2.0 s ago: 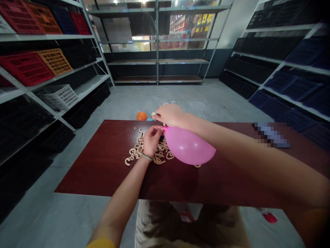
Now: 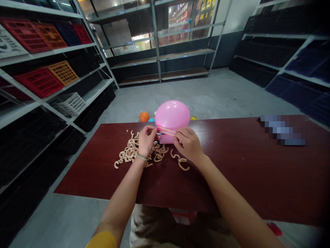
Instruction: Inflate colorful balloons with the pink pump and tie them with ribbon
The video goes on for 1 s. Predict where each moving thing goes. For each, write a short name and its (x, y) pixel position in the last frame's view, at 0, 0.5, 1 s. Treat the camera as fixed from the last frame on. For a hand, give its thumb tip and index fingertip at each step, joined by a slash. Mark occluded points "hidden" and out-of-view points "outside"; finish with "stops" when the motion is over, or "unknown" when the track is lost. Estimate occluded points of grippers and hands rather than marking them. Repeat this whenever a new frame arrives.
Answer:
beige ribbon strip: (167, 131) (175, 131) (175, 132)
left hand: (157, 128)/(156, 130) (164, 138)/(169, 132) (171, 137)/(170, 139)
right hand: (177, 138)/(174, 140) (182, 135)/(178, 136) (183, 130)/(181, 133)

